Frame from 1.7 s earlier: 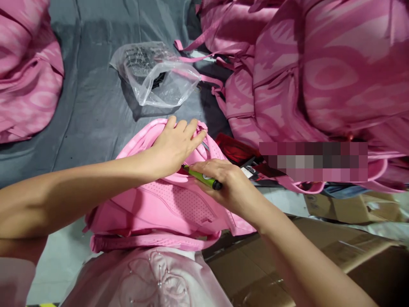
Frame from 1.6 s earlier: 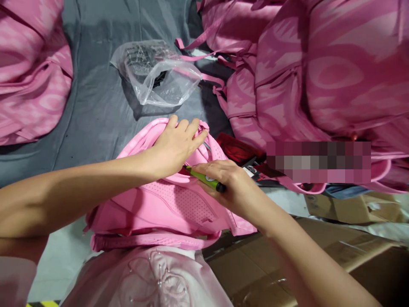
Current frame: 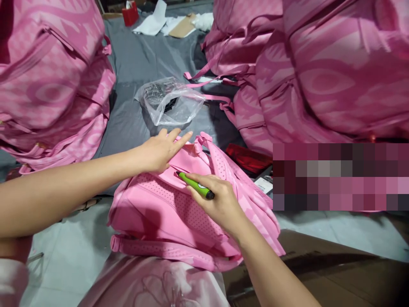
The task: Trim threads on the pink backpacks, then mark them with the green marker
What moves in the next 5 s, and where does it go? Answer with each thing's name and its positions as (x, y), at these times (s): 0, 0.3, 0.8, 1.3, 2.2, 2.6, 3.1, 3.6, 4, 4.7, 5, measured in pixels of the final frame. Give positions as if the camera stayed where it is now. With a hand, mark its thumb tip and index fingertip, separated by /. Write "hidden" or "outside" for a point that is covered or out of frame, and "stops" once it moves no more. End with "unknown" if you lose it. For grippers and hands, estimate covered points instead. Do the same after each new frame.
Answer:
green marker: (195, 185) (189, 182) (187, 183) (183, 180) hidden hidden hidden hidden hidden (214, 176) (229, 169)
pink backpack: (185, 205) (185, 206) (189, 206) (191, 212) (180, 205) stops
clear plastic bag of tags: (169, 102) (169, 102) (169, 102) (169, 102) (175, 125) (177, 134) (180, 125) (180, 122) (175, 115) stops
black card tag with pink charm: hidden hidden hidden hidden hidden hidden hidden hidden (193, 144) (159, 155) (183, 165)
left hand: (167, 162)/(190, 133) (167, 159)/(189, 134) (168, 160)/(189, 134) (166, 157)/(187, 135) (132, 105)/(140, 100) (173, 93)/(170, 96) (174, 68)/(175, 73) (173, 121)/(171, 113) (167, 106)/(165, 97) (138, 171)/(149, 170) (127, 182)/(125, 160)
right hand: (188, 184)/(181, 174) (181, 180)/(178, 171) (178, 178)/(176, 172) (176, 177)/(173, 172) (184, 142)/(181, 141) (186, 148)/(183, 132) unknown

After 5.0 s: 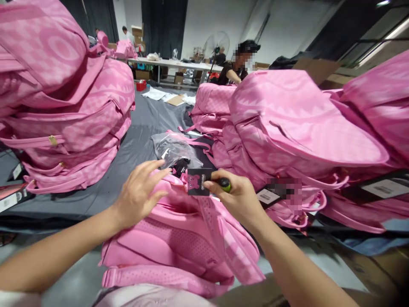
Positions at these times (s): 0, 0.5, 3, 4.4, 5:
green marker: (223, 183) (173, 218) (277, 175) (238, 246) (213, 218)
pink backpack: (176, 239) (174, 235) (166, 109) stops
pink backpack: hidden hidden hidden (156, 215) (164, 216)
left hand: (163, 191)/(171, 175) (148, 216)/(142, 188) (185, 128)/(185, 122) (114, 205)/(113, 204) (117, 214)/(101, 199)
right hand: (201, 183)/(206, 187) (175, 213)/(173, 218) (274, 168)/(271, 153) (227, 235)/(225, 234) (203, 220)/(202, 207)

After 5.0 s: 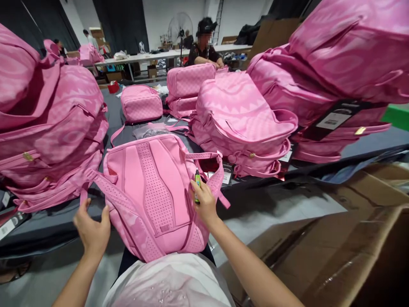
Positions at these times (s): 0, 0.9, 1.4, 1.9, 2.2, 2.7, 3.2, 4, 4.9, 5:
green marker: (197, 185) (203, 183) (205, 177) (203, 174) (202, 174) (202, 171) (198, 171) (175, 188) (194, 189) (194, 189)
pink backpack: (155, 196) (157, 177) (152, 174) (149, 173) (148, 173) (149, 172) (148, 172) (154, 198) (182, 203) (182, 203)
left hand: (111, 205)/(93, 197) (179, 168)/(174, 156) (183, 178)/(178, 174) (183, 181)/(178, 177) (182, 179)/(178, 177) (180, 178)/(178, 177) (181, 178)/(178, 176) (155, 185)/(152, 186) (174, 180)/(189, 154) (175, 179)/(189, 153)
right hand: (190, 190)/(186, 178) (194, 186)/(199, 173) (196, 170)/(194, 174) (193, 170)/(192, 173) (193, 170)/(193, 174) (192, 168)/(191, 173) (191, 166)/(190, 171) (162, 188)/(156, 175) (185, 190)/(182, 181) (186, 191)/(182, 181)

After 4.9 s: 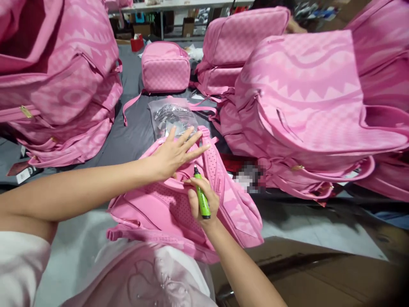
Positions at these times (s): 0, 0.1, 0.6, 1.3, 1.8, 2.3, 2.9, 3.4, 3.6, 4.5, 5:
green marker: (202, 194) (202, 195) (207, 162) (210, 164) (200, 175) (195, 175) (194, 176) (190, 176) (192, 181) (171, 171) (174, 172)
pink backpack: (182, 205) (183, 204) (184, 196) (183, 191) (180, 190) (180, 189) (178, 190) (180, 192) stops
left hand: (180, 173)/(207, 147) (182, 173)/(208, 146) (186, 165)/(202, 139) (183, 162)/(196, 139) (183, 158)/(194, 141) (182, 154)/(192, 141) (182, 152)/(192, 142) (179, 157)/(189, 142) (173, 164)/(185, 143) (153, 161)/(171, 136) (152, 161)/(171, 136)
right hand: (190, 191)/(189, 181) (190, 192)/(188, 181) (190, 168)/(201, 148) (197, 169)/(205, 146) (190, 172)/(184, 168) (186, 172)/(183, 168) (186, 171)/(182, 167) (185, 173)/(180, 170) (184, 175)/(179, 171) (164, 168)/(159, 165) (167, 170)/(162, 165)

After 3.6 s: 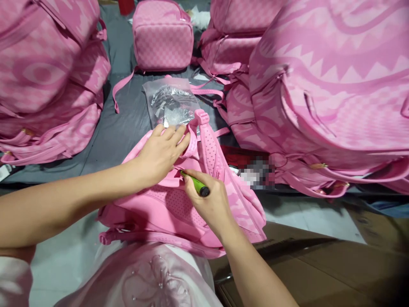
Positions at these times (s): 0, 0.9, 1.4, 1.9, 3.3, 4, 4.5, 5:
green marker: (196, 183) (171, 171) (174, 171) (171, 176) (165, 169) (188, 171) (175, 167) (189, 141)
pink backpack: (182, 198) (182, 198) (182, 196) (183, 195) (178, 191) (171, 191) (168, 194) (175, 188)
left hand: (173, 161)/(188, 136) (150, 158)/(170, 127) (148, 157)/(170, 127) (143, 150)/(170, 125) (144, 150)/(160, 119) (170, 156)/(191, 133) (166, 154)/(177, 132) (158, 156)/(170, 137)
right hand: (186, 176)/(180, 170) (162, 168)/(156, 163) (165, 169)/(160, 162) (163, 172)/(157, 168) (162, 167)/(158, 163) (178, 168)/(174, 164) (172, 168)/(166, 171) (194, 133)/(191, 131)

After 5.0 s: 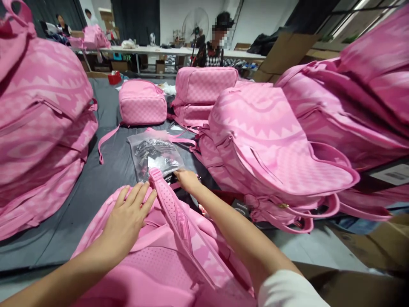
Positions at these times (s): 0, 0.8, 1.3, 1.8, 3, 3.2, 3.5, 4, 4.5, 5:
green marker: (172, 192) (181, 164) (189, 167) (191, 226) (138, 245) (133, 241) (135, 240) (122, 232) (119, 225) (118, 225)
pink backpack: (163, 252) (162, 247) (164, 257) outside (141, 293) (138, 288) (140, 287) (130, 296) (133, 292) (139, 274)
black card tag with pink charm: hidden (174, 165) (180, 170) (165, 194) hidden hidden hidden hidden hidden hidden
left hand: (143, 213)/(154, 191) (141, 210)/(154, 191) (143, 213)/(155, 191) (148, 198)/(152, 196) (103, 263)/(105, 257) (102, 255)/(82, 231) (102, 255)/(87, 231) (99, 258)/(86, 233) (101, 260)/(85, 234) (101, 259)/(87, 229)
right hand: (176, 179)/(174, 177) (177, 169)/(180, 166) (187, 169)/(182, 166) (185, 205)/(171, 201) (139, 243)/(139, 244) (131, 240)/(134, 239) (136, 239)/(135, 239) (109, 243)/(107, 248) (106, 238)/(111, 240) (106, 234)/(116, 229)

